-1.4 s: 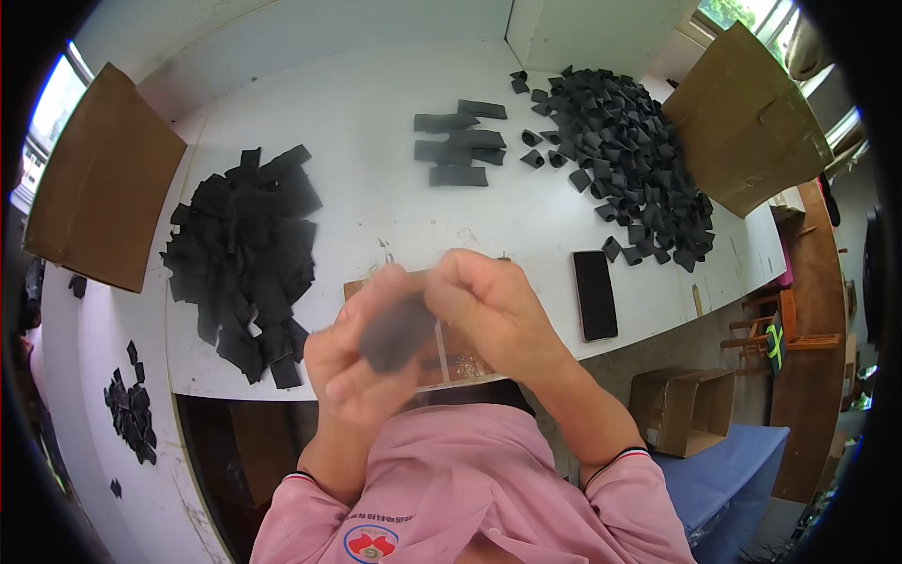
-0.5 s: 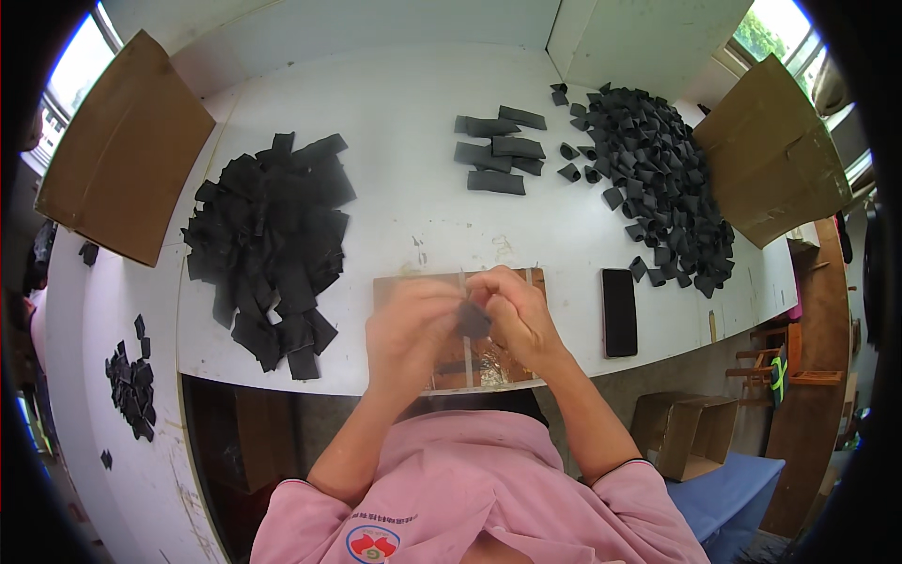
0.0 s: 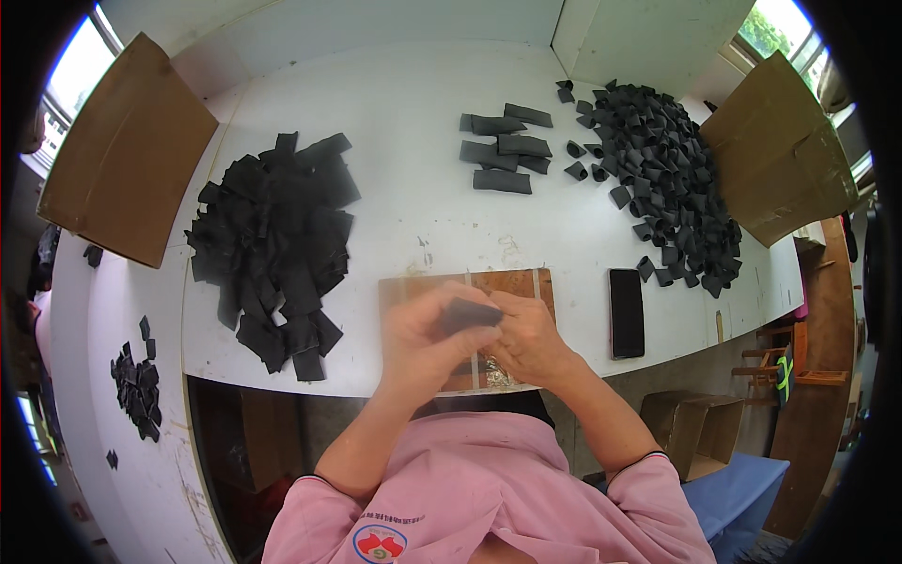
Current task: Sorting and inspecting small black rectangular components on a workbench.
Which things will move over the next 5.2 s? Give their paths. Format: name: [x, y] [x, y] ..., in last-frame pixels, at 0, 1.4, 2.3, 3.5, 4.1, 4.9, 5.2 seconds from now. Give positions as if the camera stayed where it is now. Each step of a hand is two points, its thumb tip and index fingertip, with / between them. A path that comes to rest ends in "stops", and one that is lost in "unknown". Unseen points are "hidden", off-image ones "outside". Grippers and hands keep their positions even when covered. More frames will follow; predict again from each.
black fabric sleeve: [471, 314] [489, 322] [508, 141] stops
black fabric sleeve: hidden hidden [342, 218] [446, 372] [436, 378] [411, 362] [446, 411]
left hand: [487, 332]/[482, 309] [499, 325]/[489, 316] [351, 237]/[349, 232] [420, 408]/[418, 404] [413, 380]/[414, 379] [418, 380]/[413, 365] [431, 417]/[436, 383]
right hand: [470, 335]/[480, 324] [474, 339]/[473, 323] [517, 300]/[508, 308] [439, 376]/[450, 370] [452, 383]/[452, 372] [432, 376]/[430, 381] [446, 377]/[443, 383]

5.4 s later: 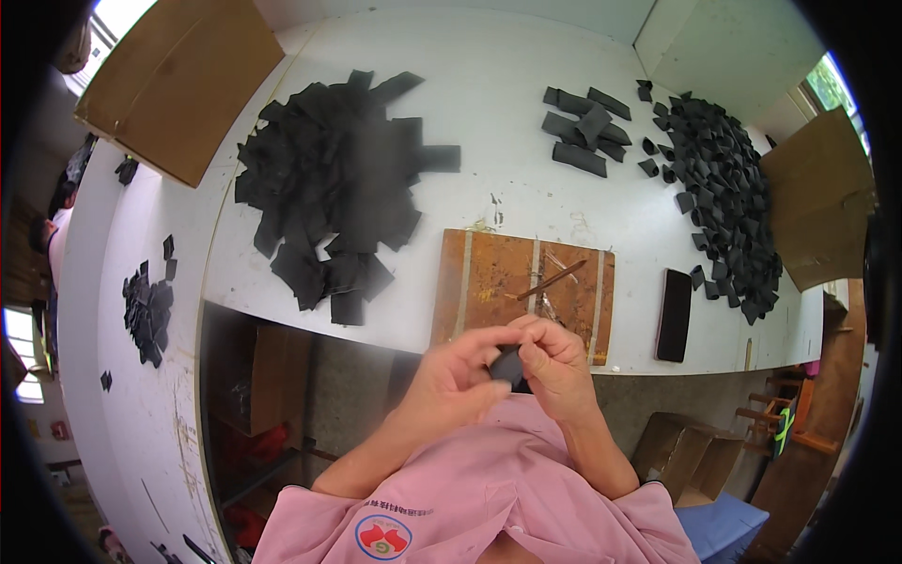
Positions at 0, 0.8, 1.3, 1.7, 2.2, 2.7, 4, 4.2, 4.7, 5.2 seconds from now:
black fabric sleeve: [507, 367] [547, 272] [535, 262] [526, 252] [545, 260] [513, 226] [534, 281] [537, 275] [551, 280] [531, 267]
left hand: [511, 389]/[518, 351] [517, 248]/[543, 228] [506, 249]/[522, 234] [486, 240]/[504, 225] [520, 241]/[528, 218] [489, 224]/[511, 199] [531, 275]/[528, 268] [557, 282]/[551, 267] [576, 286]/[574, 268] [492, 242]/[507, 236]
right hand: [518, 351]/[515, 349] [578, 252]/[573, 282] [566, 244]/[563, 270] [549, 249]/[548, 272] [563, 236]/[562, 256] [545, 228]/[545, 251] [527, 294]/[545, 291] [527, 300]/[540, 290] [539, 296]/[539, 276] [534, 294]/[553, 294]

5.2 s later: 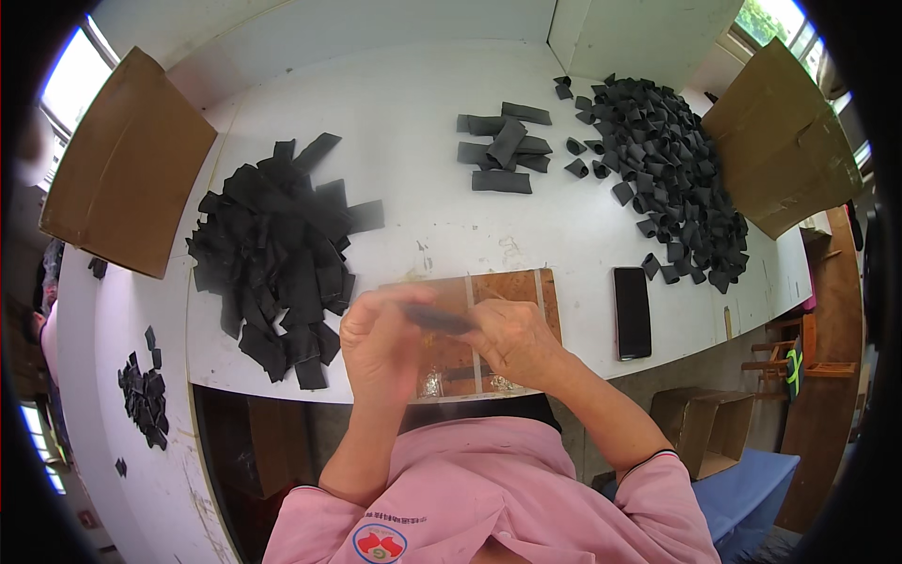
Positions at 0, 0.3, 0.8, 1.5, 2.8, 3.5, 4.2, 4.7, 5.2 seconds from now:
black fabric sleeve: [440, 320] [449, 326] [436, 328] [441, 327] [466, 327] [493, 127] stops
black fabric sleeve: hidden hidden hidden hidden hidden [402, 288] [452, 363] [449, 365] [445, 367]
left hand: [389, 312]/[404, 301] [429, 328]/[433, 327] [406, 333]/[410, 330] [439, 324]/[433, 320] [446, 323]/[448, 316] [374, 290]/[375, 278] [427, 401]/[418, 388] [433, 380]/[432, 380] [430, 377]/[431, 378]
right hand: [459, 338]/[479, 333] [466, 333]/[465, 324] [458, 329]/[465, 320] [456, 336]/[468, 323] [461, 344]/[475, 337] [465, 391]/[466, 392] [451, 373]/[460, 366] [468, 375]/[464, 368] [457, 379]/[464, 373]

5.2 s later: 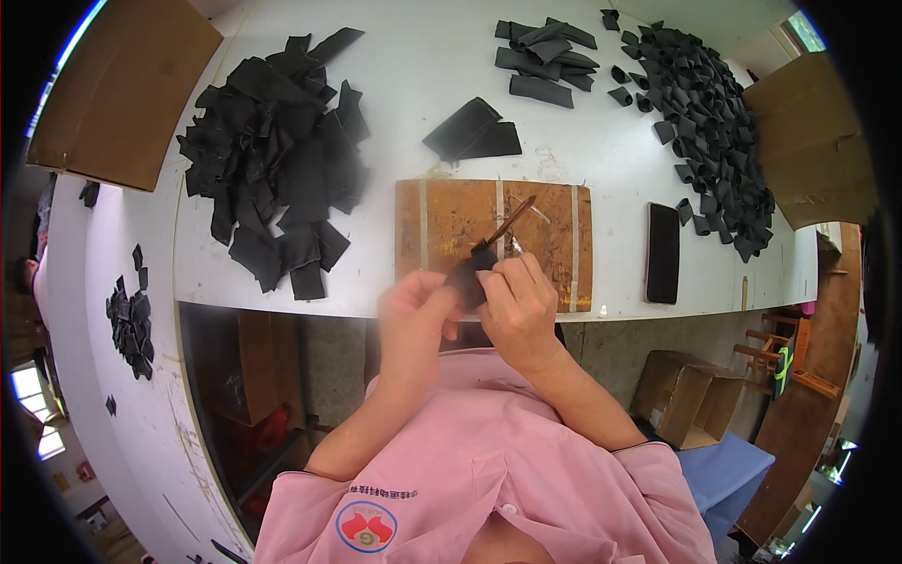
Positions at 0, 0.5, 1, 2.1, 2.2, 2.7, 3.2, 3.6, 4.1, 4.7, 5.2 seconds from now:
black fabric sleeve: [471, 278] [458, 295] [449, 276] [471, 312] [479, 308] [490, 214] [496, 228] [457, 212] [512, 221] [478, 223] [557, 104]
black fabric sleeve: [461, 128] [461, 128] [461, 128] [461, 128] [461, 128] [461, 128] [461, 128] [461, 128] [461, 128] [461, 128] [437, 136]
left hand: [453, 287]/[454, 289] [438, 302]/[436, 304] [441, 287]/[438, 288] [469, 314]/[467, 271] [479, 292]/[479, 273] [462, 196]/[501, 140] [497, 235]/[490, 202] [449, 214]/[456, 212] [544, 229]/[537, 213] [456, 168]/[480, 169] [424, 149]/[415, 144]
right hand: [482, 293]/[492, 287] [478, 292]/[478, 287] [462, 305]/[468, 303] [496, 290]/[485, 293] [494, 295]/[494, 291] [553, 183]/[556, 214] [505, 215]/[507, 235] [496, 244]/[516, 216] [502, 249]/[497, 231] [493, 245]/[522, 245] [529, 264]/[534, 276]

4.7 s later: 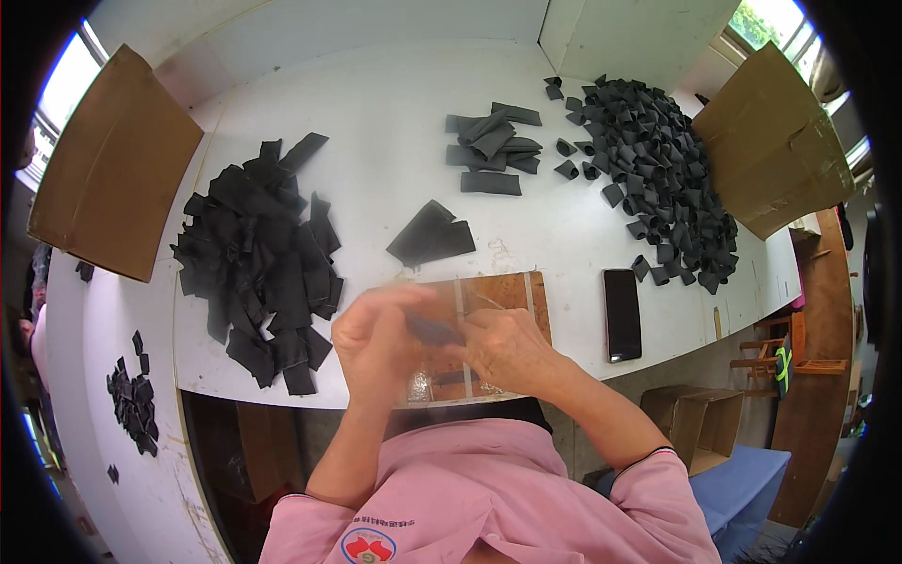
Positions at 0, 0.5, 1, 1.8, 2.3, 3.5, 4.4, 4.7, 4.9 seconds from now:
black fabric sleeve: [433, 330] [501, 195] stops
black fabric sleeve: [420, 231] [394, 244] [414, 344] [420, 345] [419, 340] [432, 399] [442, 329] [443, 341] [448, 328]
left hand: [395, 305]/[416, 301] [384, 258]/[376, 254] [359, 400]/[360, 374] [385, 396]/[384, 382] [382, 383]/[383, 378] [408, 406]/[405, 382] [412, 328]/[437, 302] [436, 345]/[428, 310] [435, 339]/[419, 305]
right hand: [445, 350]/[472, 345] [478, 362]/[488, 369] [400, 363]/[398, 375] [407, 363]/[401, 374] [398, 368]/[398, 392] [425, 369]/[422, 379] [461, 314]/[470, 337] [435, 321]/[451, 337] [447, 319]/[451, 333]

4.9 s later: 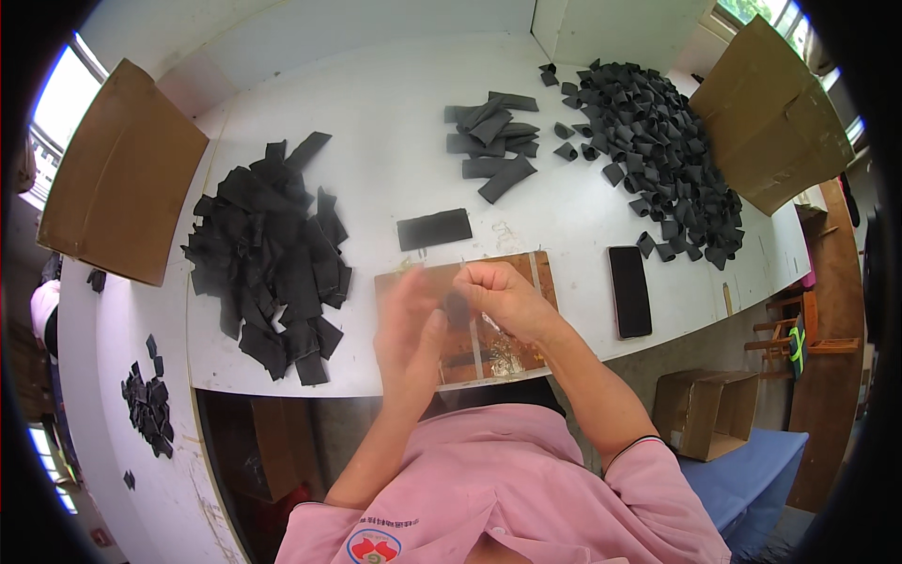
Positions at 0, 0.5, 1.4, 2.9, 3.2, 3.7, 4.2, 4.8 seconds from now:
black fabric sleeve: [457, 306] [450, 305] [471, 307] [447, 321] [457, 141] stops
black fabric sleeve: [434, 230] [434, 230] [434, 230] [434, 230] [423, 223] [434, 360] [443, 375] [452, 341]
left hand: [442, 308]/[426, 277] [455, 314]/[454, 296] [485, 296]/[486, 281] [409, 245]/[408, 230] [403, 228]/[393, 224] [418, 385]/[413, 363] [419, 381]/[420, 377] [420, 385]/[418, 379]
right hand: [454, 291]/[458, 306] [458, 320]/[475, 311] [460, 324]/[453, 295] [456, 330]/[471, 317] [491, 203]/[512, 230] [435, 362]/[441, 361] [453, 392]/[463, 386] [437, 394]/[444, 365]

